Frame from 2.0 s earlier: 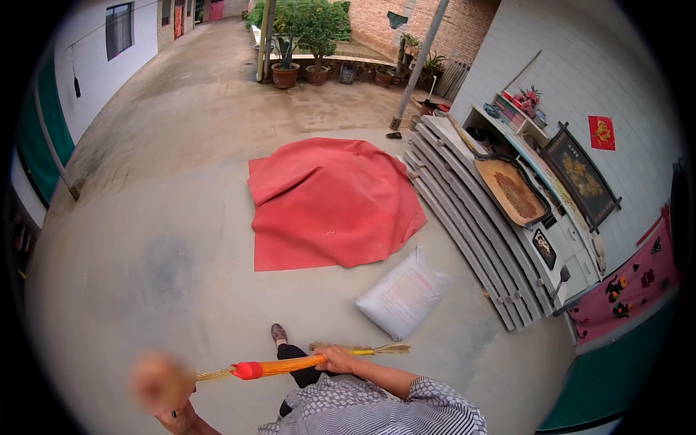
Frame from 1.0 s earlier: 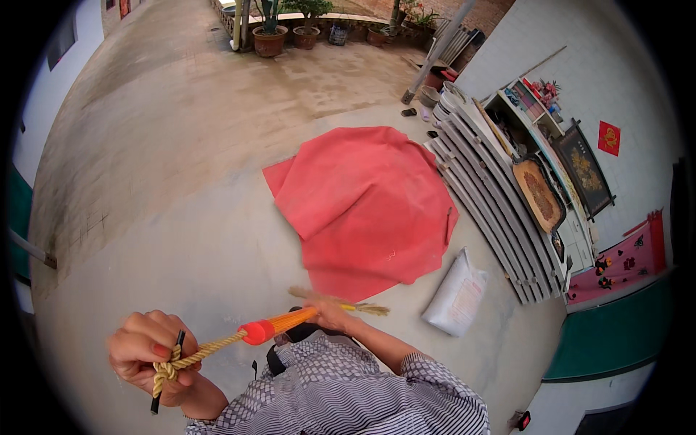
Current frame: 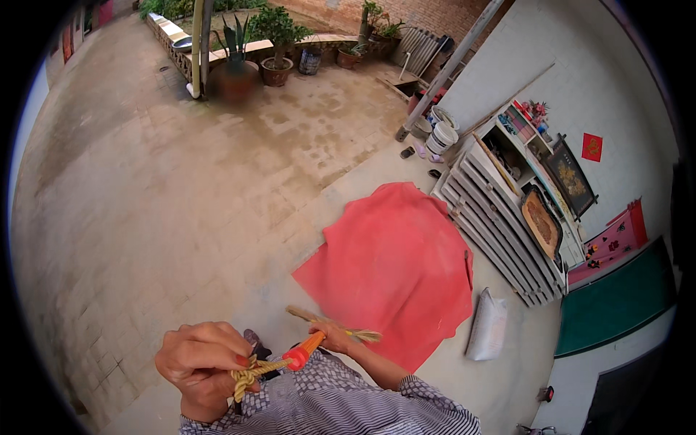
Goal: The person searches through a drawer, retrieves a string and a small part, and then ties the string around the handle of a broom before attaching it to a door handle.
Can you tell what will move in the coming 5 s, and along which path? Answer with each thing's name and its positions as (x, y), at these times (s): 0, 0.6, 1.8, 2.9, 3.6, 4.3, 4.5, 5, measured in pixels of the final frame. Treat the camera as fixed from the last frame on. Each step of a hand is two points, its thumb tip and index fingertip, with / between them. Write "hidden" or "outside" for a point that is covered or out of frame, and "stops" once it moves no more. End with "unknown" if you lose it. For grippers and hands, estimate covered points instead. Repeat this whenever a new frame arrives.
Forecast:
orange-handled straw broom with rope loop: (313, 341) (264, 182) hidden (334, 42) hidden hidden (362, 30) (370, 28)
left hand: (270, 380)/(240, 360) (232, 94)/(231, 91) (301, 18)/(306, 18) (346, 12)/(348, 13) (368, 10)/(370, 9) (366, 3)/(367, 3) (366, 2)/(366, 2) (373, 1)/(374, 1)
right hand: (313, 343)/(312, 332) (263, 238)/(264, 232) (286, 114)/(289, 115) (328, 74)/(332, 73) (349, 61)/(350, 61) (356, 54)/(357, 54) (355, 55)/(357, 55) (363, 53)/(364, 54)

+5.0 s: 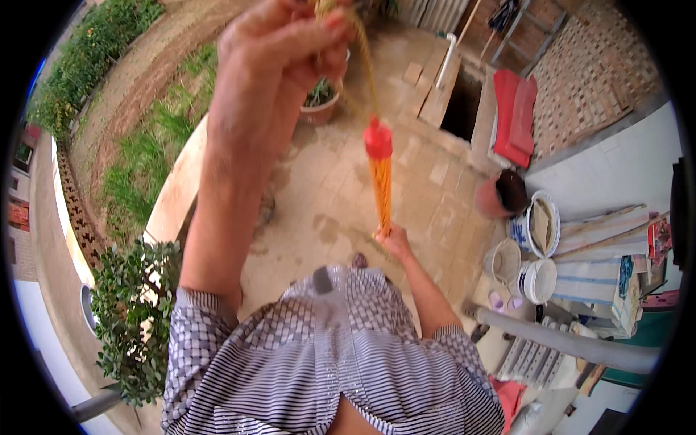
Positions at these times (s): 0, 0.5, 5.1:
orange-handled straw broom with rope loop: (382, 201) (445, 199) (447, 404)
left hand: (315, 18)/(328, 0) (487, 58)/(490, 37) unknown
right hand: (376, 236)/(379, 229) (419, 231)/(421, 228) (431, 430)/(432, 426)

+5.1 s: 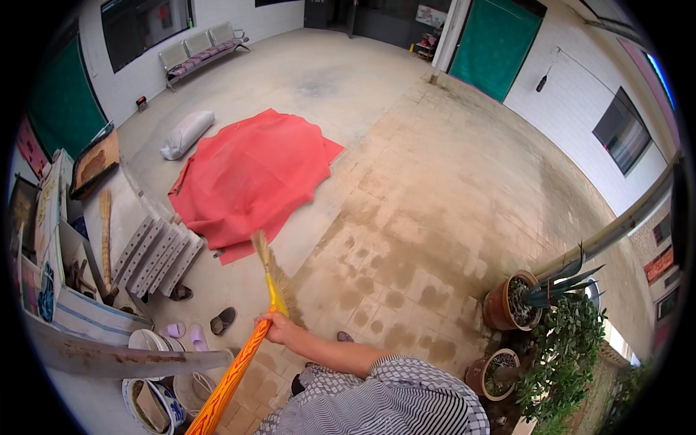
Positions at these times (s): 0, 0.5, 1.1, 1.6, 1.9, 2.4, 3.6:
orange-handled straw broom with rope loop: (250, 348) (331, 274) (372, 205) (402, 144) (423, 129) (455, 101) (499, 82)
right hand: (261, 314)/(261, 315) (364, 268)/(366, 269) (415, 239)/(417, 241) (436, 203)/(438, 203) (442, 186)/(443, 186) (472, 141)/(472, 142) (508, 125)/(509, 125)

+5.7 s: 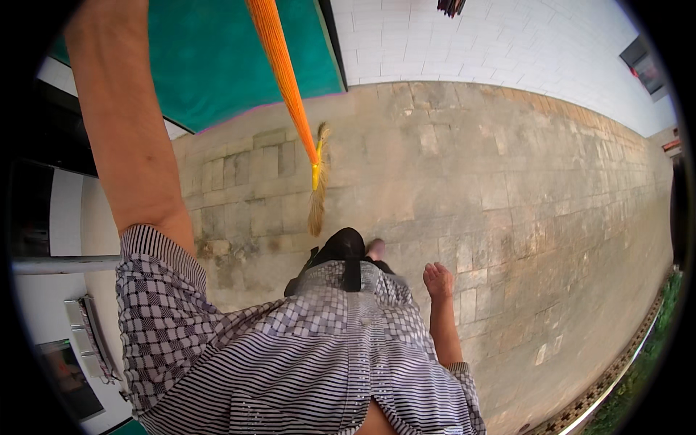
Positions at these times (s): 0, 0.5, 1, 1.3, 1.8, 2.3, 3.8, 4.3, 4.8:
orange-handled straw broom with rope loop: hidden hidden (255, 41) outside outside (204, 7) hidden outside (221, 68)
right hand: (443, 264)/(438, 263) (421, 216)/(417, 215) (415, 225)/(413, 223) (392, 130)/(398, 101) unknown

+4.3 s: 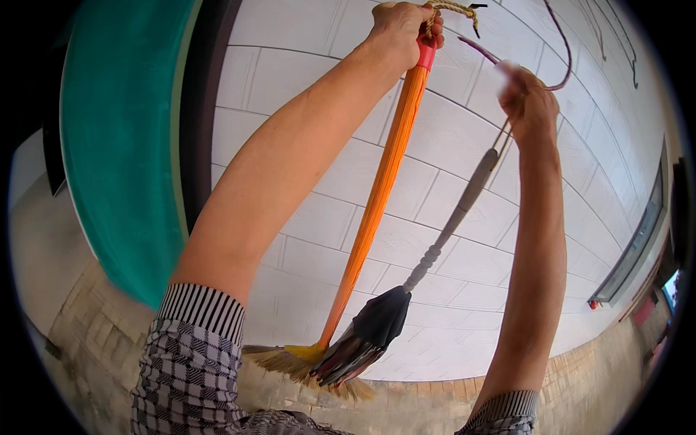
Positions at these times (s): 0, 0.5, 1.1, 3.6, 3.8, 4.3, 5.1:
orange-handled straw broom with rope loop: (375, 207) (284, 293) (216, 277) (69, 139) (73, 134) (77, 119) (80, 116)
left hand: (432, 10)/(435, 12) (290, 164)/(297, 173) (157, 191)/(169, 184) (63, 100)/(61, 101) (69, 97)/(68, 99) (76, 91)/(77, 92) (82, 91)/(82, 91)
right hand: (529, 71)/(518, 68) (478, 306)/(497, 282) (241, 374)/(231, 358) (74, 170)/(73, 169) (75, 164)/(76, 163) (77, 143)/(78, 143) (80, 135)/(80, 135)

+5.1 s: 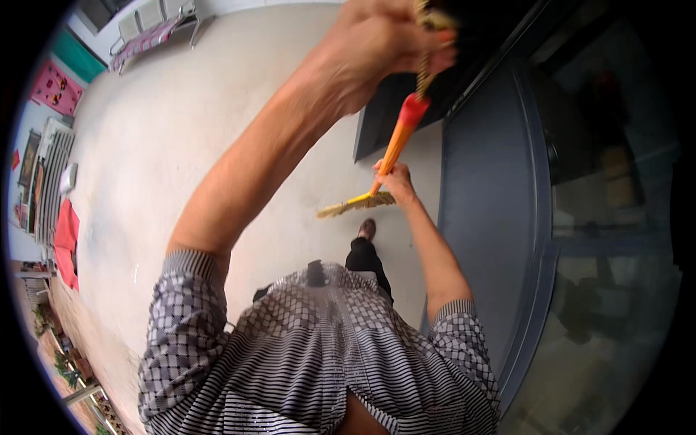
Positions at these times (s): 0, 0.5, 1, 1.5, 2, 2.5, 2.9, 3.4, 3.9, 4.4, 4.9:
orange-handled straw broom with rope loop: (393, 152) (360, 155) (362, 164) (364, 170) (375, 191) (379, 174) (378, 165) (368, 169) stops
left hand: (447, 34)/(448, 35) (364, 58)/(373, 49) (401, 81)/(406, 86) (385, 94)/(387, 87) (392, 111)/(402, 100) (362, 65)/(360, 47) (361, 85)/(356, 68) (316, 169)/(318, 152) (303, 261)/(299, 259) (321, 250)/(317, 246) (323, 231)/(322, 224)
right hand: (377, 176)/(377, 169) (350, 169)/(353, 164) (353, 161)/(355, 156) (379, 165)/(379, 156) (394, 130)/(386, 122) (412, 76)/(403, 80) (399, 87)/(404, 84) (412, 129)/(417, 122) (395, 137)/(398, 125) (397, 107)/(393, 101) (412, 92)/(404, 96)

